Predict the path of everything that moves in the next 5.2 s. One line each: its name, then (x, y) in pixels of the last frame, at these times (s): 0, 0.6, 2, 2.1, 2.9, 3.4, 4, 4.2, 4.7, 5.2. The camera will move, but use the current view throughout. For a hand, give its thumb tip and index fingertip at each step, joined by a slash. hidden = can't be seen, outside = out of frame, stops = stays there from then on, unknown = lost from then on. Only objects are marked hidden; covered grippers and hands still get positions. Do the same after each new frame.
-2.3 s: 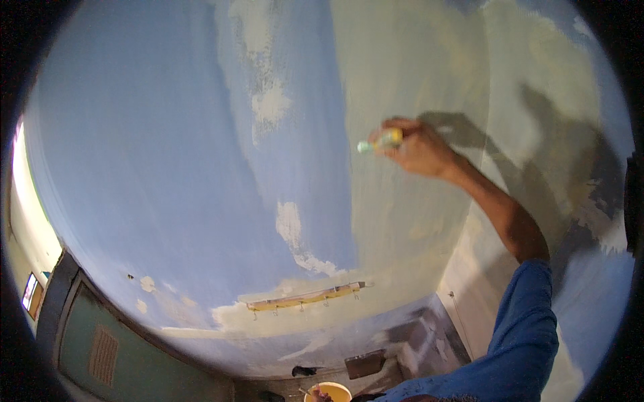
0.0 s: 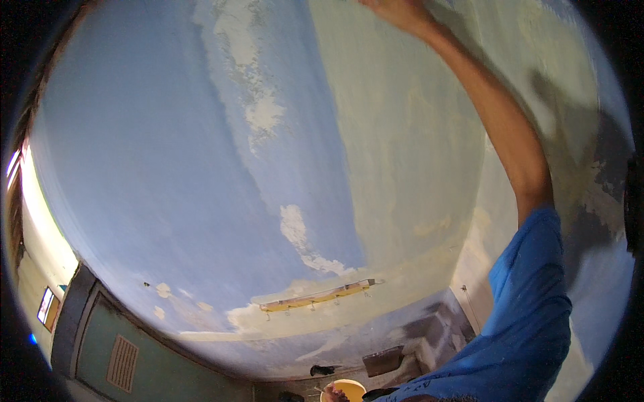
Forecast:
yellow-handled paintbrush: hidden (405, 105) (385, 32) (387, 39) (409, 90) (405, 128) (399, 170) (420, 216) (387, 359) (362, 366)
yellow paint bucket with handle: (343, 393) (344, 395) (349, 387) (348, 388) (347, 386) (351, 386) (347, 401) (349, 399) (348, 388) (346, 380)
left hand: (341, 387)/(333, 384) (336, 387)/(343, 391) (339, 372)/(347, 378) (338, 372)/(346, 378) (339, 370)/(346, 374) (340, 369)/(347, 372) (333, 389)/(343, 387) (335, 388)/(344, 387) (337, 378)/(347, 384) (329, 364)/(345, 371)
right hand: outside (401, 112)/(396, 102) (384, 40)/(380, 28) (379, 42)/(377, 32) (411, 98)/(396, 89) outside (404, 176)/(395, 169) (415, 220)/(412, 214) (389, 357)/(388, 357) (362, 368)/(361, 364)

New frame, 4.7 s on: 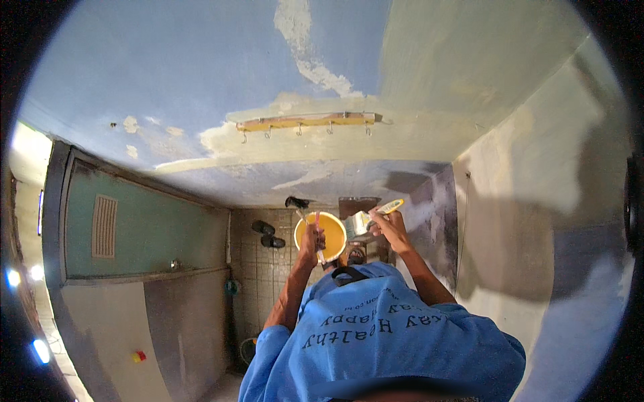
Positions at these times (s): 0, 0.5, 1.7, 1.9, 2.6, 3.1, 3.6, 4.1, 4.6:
yellow-handled paintbrush: (370, 216) (341, 216) (342, 213) (360, 210) (403, 106) outside (388, 91) hidden (418, 5)
left hand: (312, 222)/(320, 231) (307, 206)/(322, 219) (301, 203)/(318, 210) (299, 203)/(315, 213) (304, 220)/(311, 232) (303, 226)/(311, 238) (305, 226)/(312, 236) (304, 224)/(312, 237) (304, 222)/(317, 233)
right hand: (373, 215)/(372, 214) (341, 219)/(341, 213) (341, 213)/(340, 210) (375, 204)/(364, 204) (399, 114)/(395, 98) (402, 3)/outside (389, 95)/(381, 80) unknown

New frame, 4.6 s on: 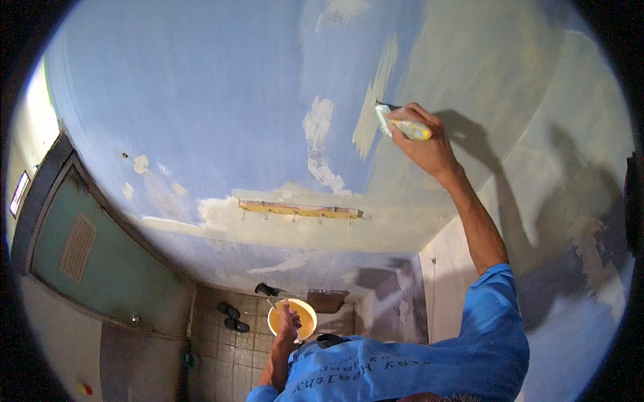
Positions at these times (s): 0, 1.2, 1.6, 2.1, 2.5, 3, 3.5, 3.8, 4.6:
yellow-handled paintbrush: (401, 124) (433, 39) (393, 144) (390, 129) (349, 187) (396, 174) (352, 208) (374, 210) (368, 218)
left hand: (282, 301)/(293, 313) (271, 309)/(279, 319) (272, 308)/(283, 318) (277, 307)/(282, 319) (275, 309)/(281, 321) stops
right hand: (395, 127)/(393, 113) (433, 44)/(428, 29) (390, 150)/(388, 136) (392, 138)/(386, 123) (347, 196)/(345, 185) (388, 175)/(391, 166) (346, 212)/(346, 204) (370, 213)/(369, 206) (363, 224)/(361, 216)

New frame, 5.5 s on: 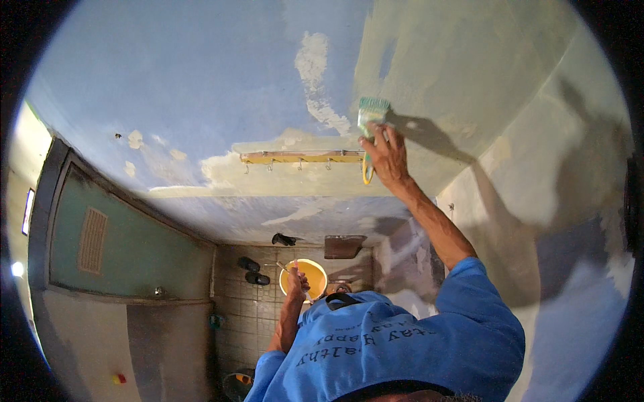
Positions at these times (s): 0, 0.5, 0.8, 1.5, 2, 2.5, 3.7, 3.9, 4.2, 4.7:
yellow-handled paintbrush: (369, 138) (373, 77) (382, 28) (417, 76) (398, 72) (374, 96) (411, 118) (390, 130) (363, 148) (386, 143)
right hand: (372, 149)/(364, 139) (378, 84)/(370, 75) (385, 38)/(370, 21) (411, 79)/(407, 71) (384, 73)/(387, 62) (373, 103)/(366, 92) (406, 118)/(406, 110) (388, 136)/(384, 126) (359, 154)/(355, 145) (382, 150)/(378, 140)

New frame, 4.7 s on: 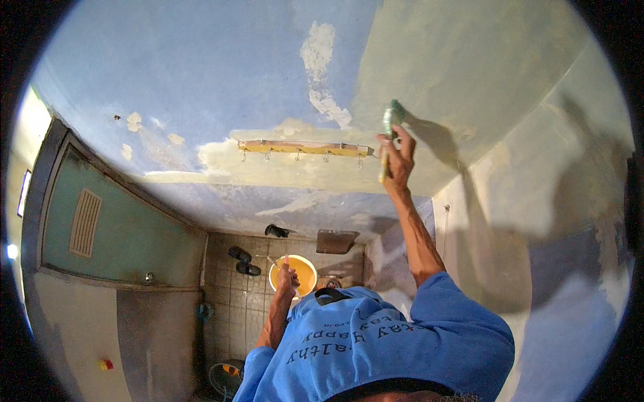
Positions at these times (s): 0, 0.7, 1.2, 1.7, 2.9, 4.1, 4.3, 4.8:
yellow-handled paintbrush: (388, 140) (389, 155) (362, 158) (420, 50) outside (397, 45) (415, 16) outside
right hand: (384, 147)/(380, 136) (384, 159)/(383, 149) (363, 164)/(359, 157) (425, 54)/(406, 40) outside (404, 57)/(387, 43) (402, 27)/(397, 11) outside

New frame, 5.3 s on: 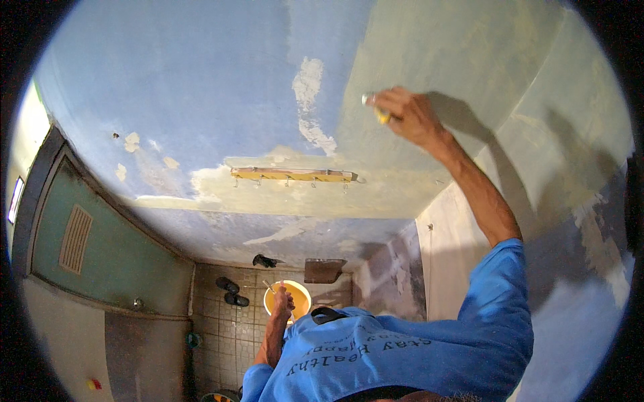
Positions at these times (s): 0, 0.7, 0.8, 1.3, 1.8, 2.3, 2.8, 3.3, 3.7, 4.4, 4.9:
yellow-handled paintbrush: (375, 108) (360, 122) (351, 147) (384, 57) (355, 160) (346, 193) (382, 110) (352, 190) (404, 72) (369, 209) (362, 303)
left hand: (282, 284)/(287, 294) (282, 285)/(288, 295) (282, 287)/(288, 295) (281, 286)/(287, 296) (283, 288)/(288, 296) (281, 288)/(286, 297) (280, 287)/(283, 296) (277, 286)/(281, 297) (280, 283)/(281, 295) (281, 282)/(284, 291) (273, 293)/(276, 302)
right hand: (379, 115)/(372, 104) (364, 127)/(355, 120) (355, 153)/(348, 146) (388, 70)/(380, 54) (355, 166)/(350, 159) (349, 202)/(342, 194) (384, 121)/(374, 106) (353, 197)/(348, 189) (407, 77)/(403, 69) (368, 215)/(366, 205) (373, 305)/(367, 306)

